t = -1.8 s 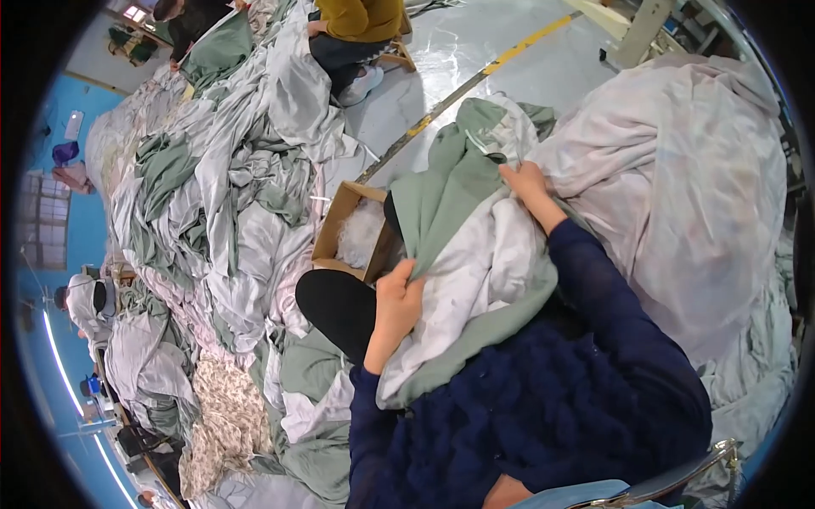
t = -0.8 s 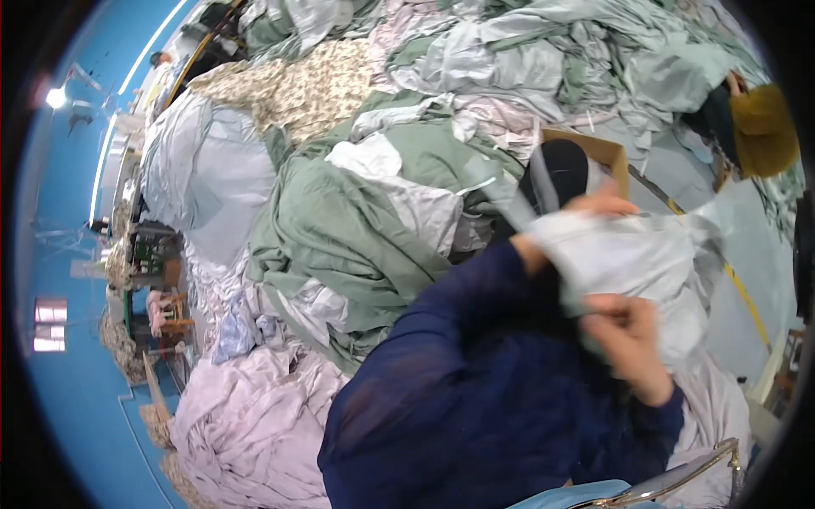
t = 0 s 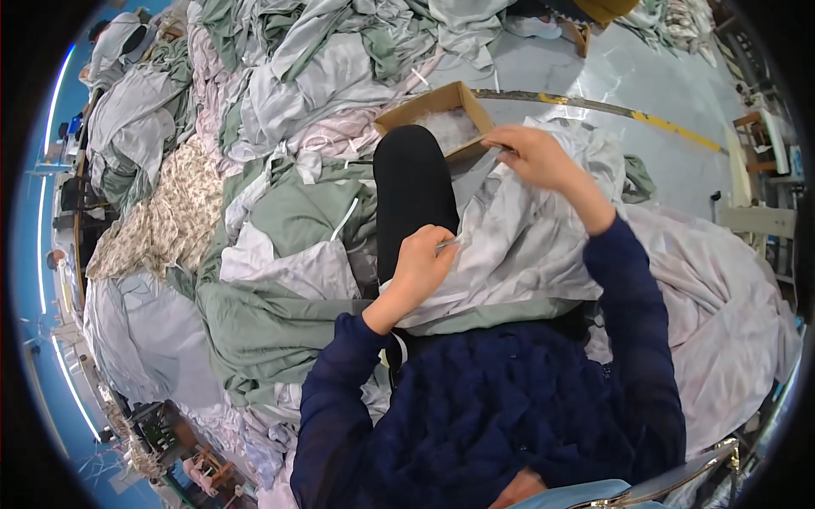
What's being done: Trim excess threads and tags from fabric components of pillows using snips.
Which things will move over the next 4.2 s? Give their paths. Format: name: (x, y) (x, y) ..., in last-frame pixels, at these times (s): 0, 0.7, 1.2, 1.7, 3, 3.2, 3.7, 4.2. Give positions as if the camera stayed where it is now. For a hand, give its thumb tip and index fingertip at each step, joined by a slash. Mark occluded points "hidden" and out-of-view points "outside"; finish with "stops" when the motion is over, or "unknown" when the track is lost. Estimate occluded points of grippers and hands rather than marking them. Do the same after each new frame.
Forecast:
green and grey fabric cover: (528, 242) (515, 236) (494, 225) (499, 220) (537, 203) (541, 204) (525, 206) (521, 206)
black thread snips: (500, 146) (553, 157) (582, 164) (570, 170) (473, 188) (457, 186) (433, 197) (424, 195)
left hand: (454, 247)/(450, 241) (345, 221)/(344, 218) (382, 190)/(379, 176) (428, 177)/(411, 175) (432, 196)/(422, 194) (422, 192)/(418, 195) (406, 191)/(407, 193) (404, 188)/(403, 192)
right hand: (499, 153)/(488, 140) (724, 243)/(739, 235) (576, 162)/(585, 164) (565, 164)/(570, 167) (466, 196)/(469, 180) (458, 197)/(459, 179) (440, 207)/(438, 191) (433, 202)/(430, 190)

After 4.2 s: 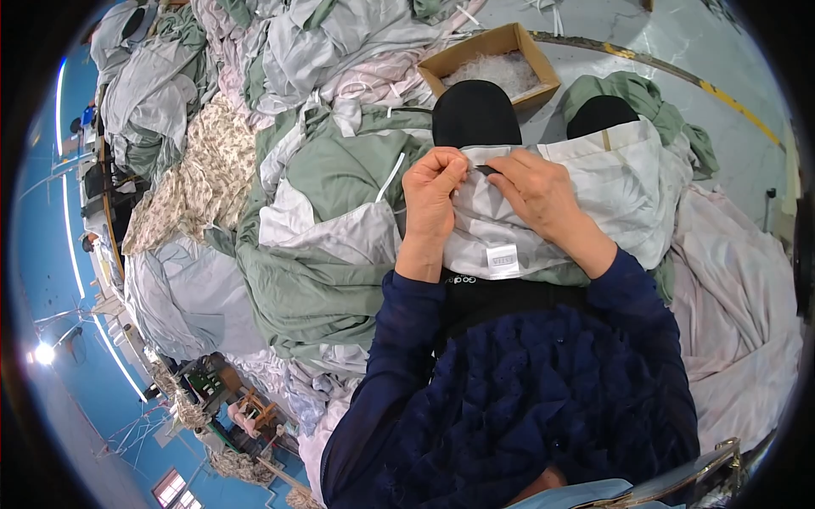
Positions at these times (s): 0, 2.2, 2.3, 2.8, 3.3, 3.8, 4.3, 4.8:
black thread snips: (488, 169) (531, 169) (528, 170) (515, 168) (522, 169) (525, 161) (521, 171) (514, 180)
left hand: (462, 160)/(462, 165) (465, 137)/(472, 145) (462, 136)/(469, 144) (465, 137)/(469, 145) (447, 135)/(451, 143) (363, 153)/(375, 145) (428, 245)/(430, 246) (434, 137)/(449, 141)
right hand: (497, 179)/(495, 165) (532, 181)/(531, 161) (528, 181)/(528, 161) (518, 180)/(519, 163) (521, 182)/(523, 165) (525, 173)/(527, 154) (520, 181)/(520, 161) (512, 190)/(512, 168)

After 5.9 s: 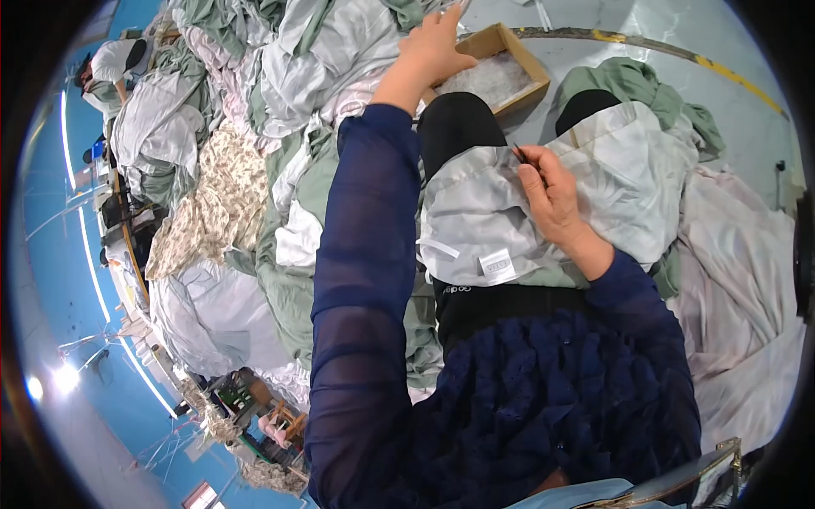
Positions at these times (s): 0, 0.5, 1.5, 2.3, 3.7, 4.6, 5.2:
green and grey fabric cover: (596, 191) (595, 193) (580, 194) (554, 201) (560, 200) (560, 198) (520, 217)
black thread snips: (521, 155) (524, 154) (488, 178) (448, 203) (446, 194) (440, 187) (476, 153)
left hand: (474, 31)/(465, 22) (483, 185)/(475, 168) (413, 175)/(412, 178) (407, 206)/(403, 208) (427, 195)/(430, 194) (419, 189)/(418, 190) (407, 127)/(406, 131)
right hand: (527, 167)/(524, 153) (528, 165)/(524, 152) (483, 189)/(483, 165) (459, 212)/(451, 195) (458, 205)/(451, 187) (447, 195)/(449, 185) (486, 163)/(483, 148)

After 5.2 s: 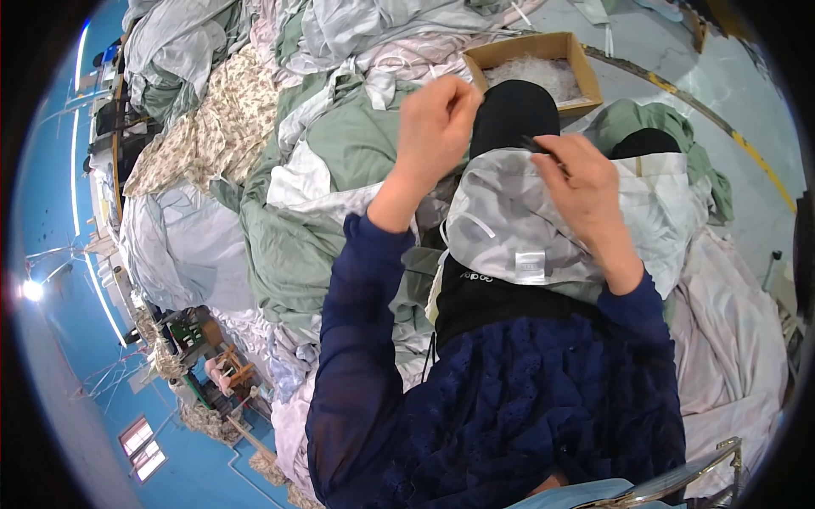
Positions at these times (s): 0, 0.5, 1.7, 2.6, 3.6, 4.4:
green and grey fabric cover: (560, 223) (592, 220) (659, 238) (610, 243) (659, 246) (659, 246)
black thread snips: (537, 146) (638, 158) (605, 200) (622, 192) (606, 214) (603, 211)
left hand: (476, 96)/(471, 101) (562, 32)/(554, 21) (578, 183)/(579, 181) (577, 192)/(575, 186) (572, 197)/(580, 198) (575, 196)/(580, 200)
right hand: (544, 160)/(546, 144) (635, 165)/(641, 148) (597, 202)/(605, 186) (616, 195)/(623, 182) (599, 216)/(608, 201) (599, 214)/(605, 202)

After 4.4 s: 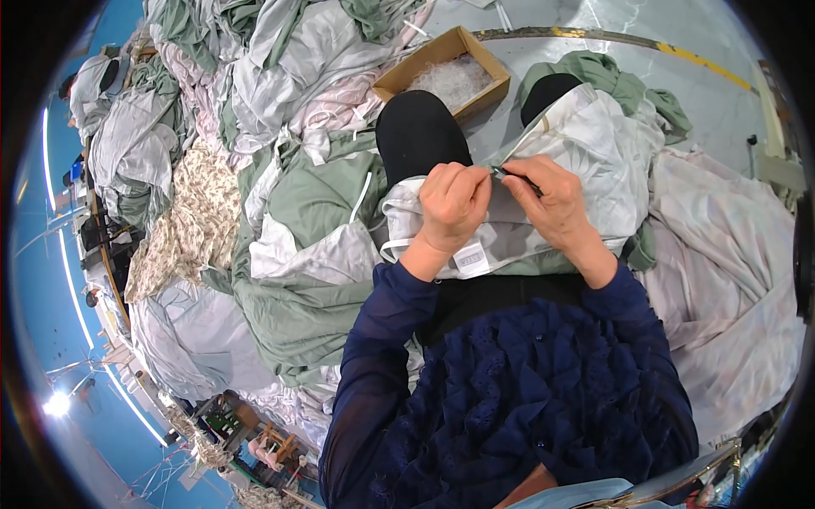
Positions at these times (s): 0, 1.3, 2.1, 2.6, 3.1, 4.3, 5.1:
green and grey fabric cover: (586, 182) (558, 219) (537, 228) (531, 221) (526, 221) (532, 217) (525, 220)
black thread snips: (513, 176) (619, 211) (664, 200) (647, 173) (621, 173) stops
left hand: (482, 174)/(484, 175) (410, 251)/(421, 236) (392, 254)/(394, 249) (382, 229)/(392, 239) (394, 228)/(389, 228) (441, 219)/(434, 219) (396, 215)/(397, 225)
right hand: (512, 180)/(511, 166) (618, 197)/(618, 189) (646, 198)/(646, 192) (629, 171)/(629, 176) (606, 165)/(614, 170) (599, 167)/(605, 174) (599, 167)/(605, 172)

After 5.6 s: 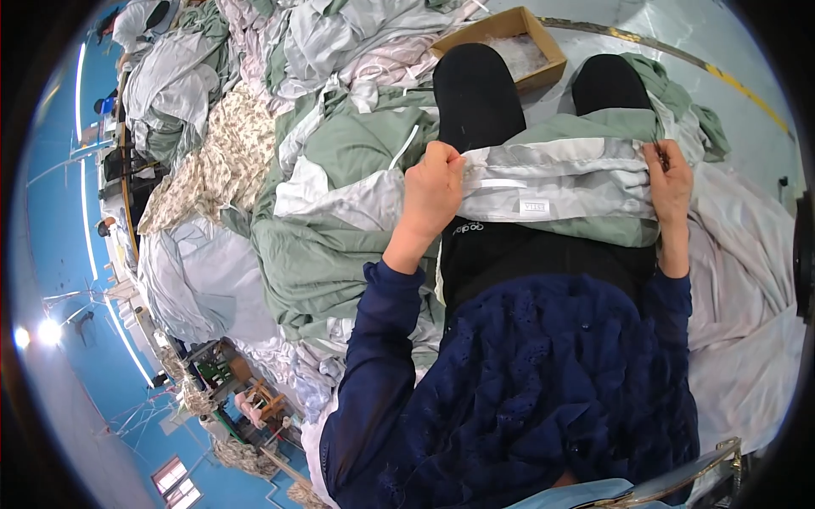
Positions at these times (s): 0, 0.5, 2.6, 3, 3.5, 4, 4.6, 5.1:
green and grey fabric cover: (570, 178) (572, 175) (599, 164) (599, 165) (599, 164) (607, 146) stops
black thread snips: (661, 157) (665, 156) (511, 169) (508, 169) (505, 169) (537, 140) (634, 117) (642, 124)
left hand: (460, 159)/(451, 160) (476, 172)/(471, 161) unknown
right hand: (648, 147)/(652, 153) (652, 146)/(656, 144) (521, 178)/(518, 163) (519, 179)/(515, 165) (516, 178)/(513, 166) (540, 150)/(538, 135) (632, 126)/(635, 110) (637, 133)/(642, 115)

